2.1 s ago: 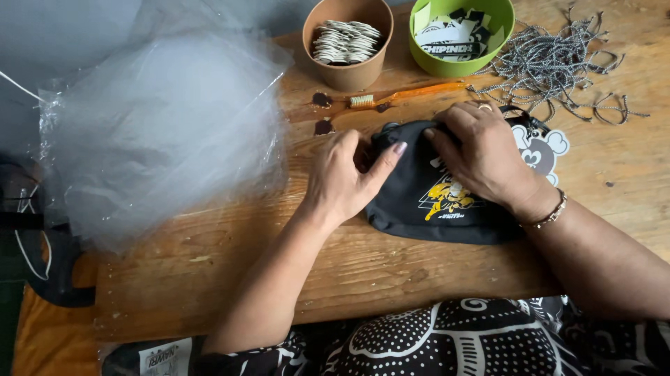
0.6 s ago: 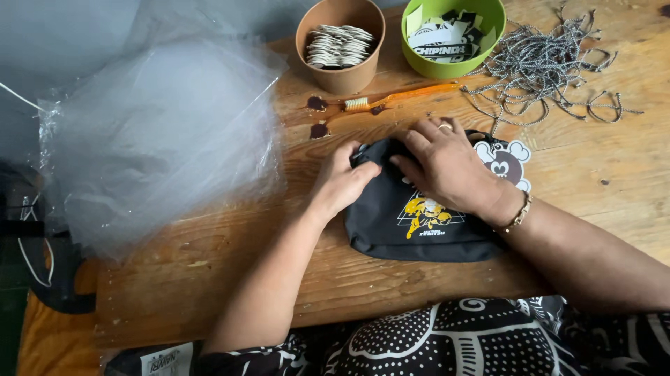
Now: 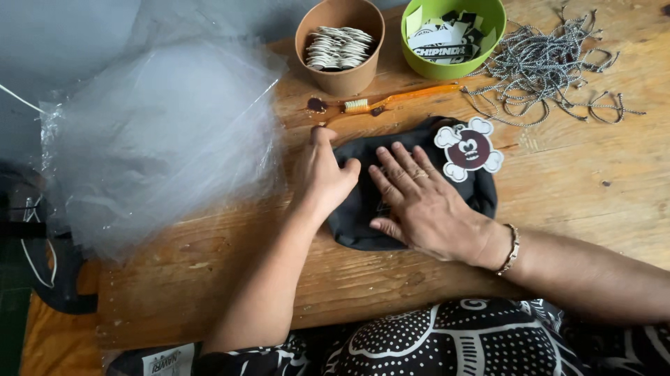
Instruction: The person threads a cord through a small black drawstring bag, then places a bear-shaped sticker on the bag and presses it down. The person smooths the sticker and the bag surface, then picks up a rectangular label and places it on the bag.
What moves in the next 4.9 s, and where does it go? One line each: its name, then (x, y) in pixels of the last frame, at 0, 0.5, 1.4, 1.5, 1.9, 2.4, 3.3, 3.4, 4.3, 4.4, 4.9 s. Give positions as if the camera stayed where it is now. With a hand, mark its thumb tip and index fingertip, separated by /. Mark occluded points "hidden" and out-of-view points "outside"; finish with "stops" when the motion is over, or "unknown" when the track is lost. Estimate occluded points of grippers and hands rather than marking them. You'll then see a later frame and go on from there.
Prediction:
black printed pouch: (412, 188) (405, 176) stops
bear-like skull and crossbones tag: (469, 149) (463, 138) (437, 135) (435, 134) (436, 133) (449, 134) stops
left hand: (350, 158)/(333, 136) (414, 175)/(393, 132) (422, 185)/(392, 130) (422, 185)/(392, 130) (421, 185)/(392, 133) (421, 184)/(392, 136) (400, 197)/(394, 141) (401, 198)/(395, 142) (405, 207)/(391, 143) stops
right hand: (367, 222)/(371, 170) (374, 215)/(371, 169) (461, 135)/(462, 110) (464, 134)/(462, 102) (410, 170)/(404, 141) (409, 183)/(408, 151) (376, 229)/(396, 168) (375, 230)/(397, 169) (378, 212)/(397, 171) (379, 212)/(397, 169) (373, 216)/(393, 168)

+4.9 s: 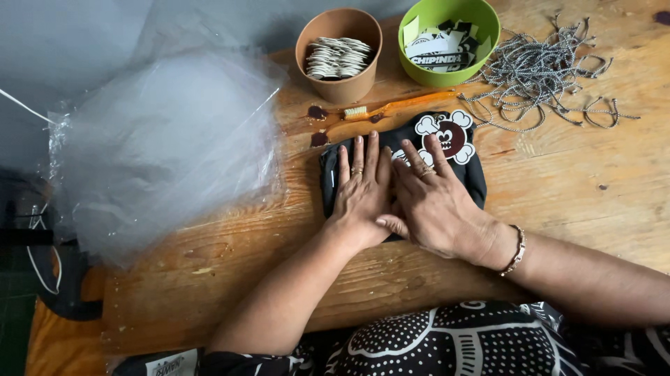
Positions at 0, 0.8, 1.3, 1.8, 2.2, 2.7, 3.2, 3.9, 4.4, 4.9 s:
left hand: (403, 209)/(387, 151) (396, 192)/(385, 145) (390, 196)/(376, 150) (372, 206)/(371, 161) (388, 186)/(374, 162) (402, 196)/(387, 147) (399, 193)/(396, 153) (390, 204)/(390, 152) (394, 229)/(403, 165) (384, 233)/(369, 156)
right hand: (372, 222)/(392, 174) (367, 255)/(364, 177) (368, 246)/(373, 169) (366, 244)/(373, 167) (362, 247)/(372, 169) (387, 210)/(378, 178) (400, 180)/(401, 158) (381, 202)/(384, 184) (376, 225)/(389, 192) (374, 230)/(392, 195)

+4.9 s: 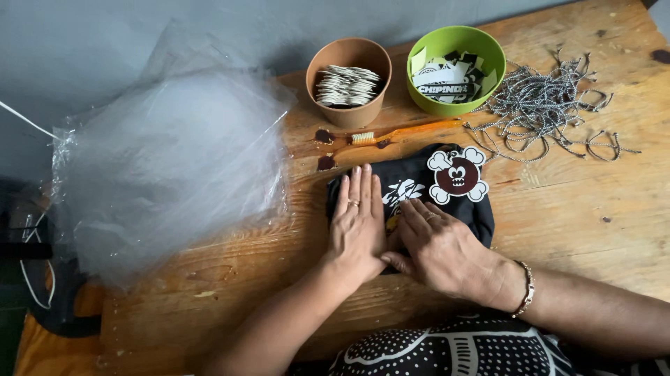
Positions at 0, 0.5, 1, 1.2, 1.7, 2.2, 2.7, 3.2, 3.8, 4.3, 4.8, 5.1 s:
left hand: (389, 256)/(375, 179) (398, 237)/(387, 184) (389, 243)/(386, 180) (403, 251)/(385, 183) (407, 237)/(388, 179) (422, 248)/(387, 178) (417, 247)/(403, 182) (395, 230)/(372, 170) (393, 235)/(373, 174) (417, 236)/(395, 177) (419, 239)/(413, 193) (418, 238)/(413, 192)
right hand: (381, 255)/(399, 220) (369, 291)/(373, 212) (385, 268)/(385, 235) (393, 257)/(404, 255) (379, 284)/(382, 208) (401, 257)/(423, 253) (399, 262)/(415, 247) (379, 298)/(377, 225) (376, 293)/(376, 219) (443, 166)/(439, 172) (440, 91)/(435, 70) (440, 76)/(443, 75)

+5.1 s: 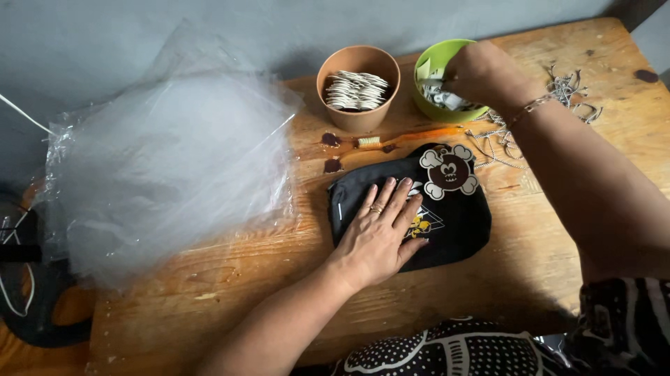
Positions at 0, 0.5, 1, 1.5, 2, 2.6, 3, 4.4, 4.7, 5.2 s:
white rectangular NAWRI label: (441, 85) (445, 78) (436, 138) (400, 199) (404, 199) (404, 201) (406, 209) (405, 240) stops
left hand: (425, 241)/(420, 196) (426, 242)/(420, 197) (412, 224)/(408, 212) (372, 181)/(392, 196) (386, 200)/(387, 206) (384, 198)/(387, 208) (387, 200)/(390, 212) (390, 254)/(390, 238) (391, 257)/(392, 234) (387, 252)/(387, 239)
right hand: (443, 87)/(446, 86) (437, 79)/(468, 87) (472, 126)/(452, 146) (409, 207)/(407, 195) (413, 209)/(411, 203) (424, 205)/(421, 202) (424, 219)/(421, 214) (422, 237)/(419, 234) (420, 244)/(421, 238) (420, 240)/(428, 235)

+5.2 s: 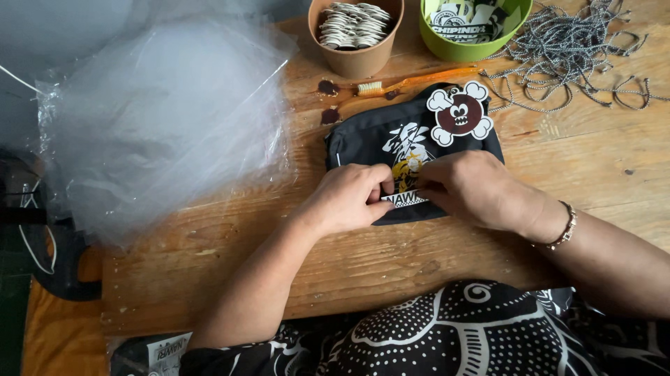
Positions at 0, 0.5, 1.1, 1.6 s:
black printed pouch: (415, 160) (415, 160) (420, 159) (436, 172)
bear-like skull and crossbones tag: (460, 113) (460, 113) (459, 114) (486, 142)
white rectangular NAWRI label: (404, 198) (404, 199) (410, 199) (416, 208)
left hand: (387, 208)/(388, 194) (387, 208)/(390, 192) (405, 166)/(357, 129) (411, 178)/(398, 186)
right hand: (423, 195)/(432, 189) (426, 199)/(430, 184) (455, 118)/(450, 89) (463, 119)/(469, 117)

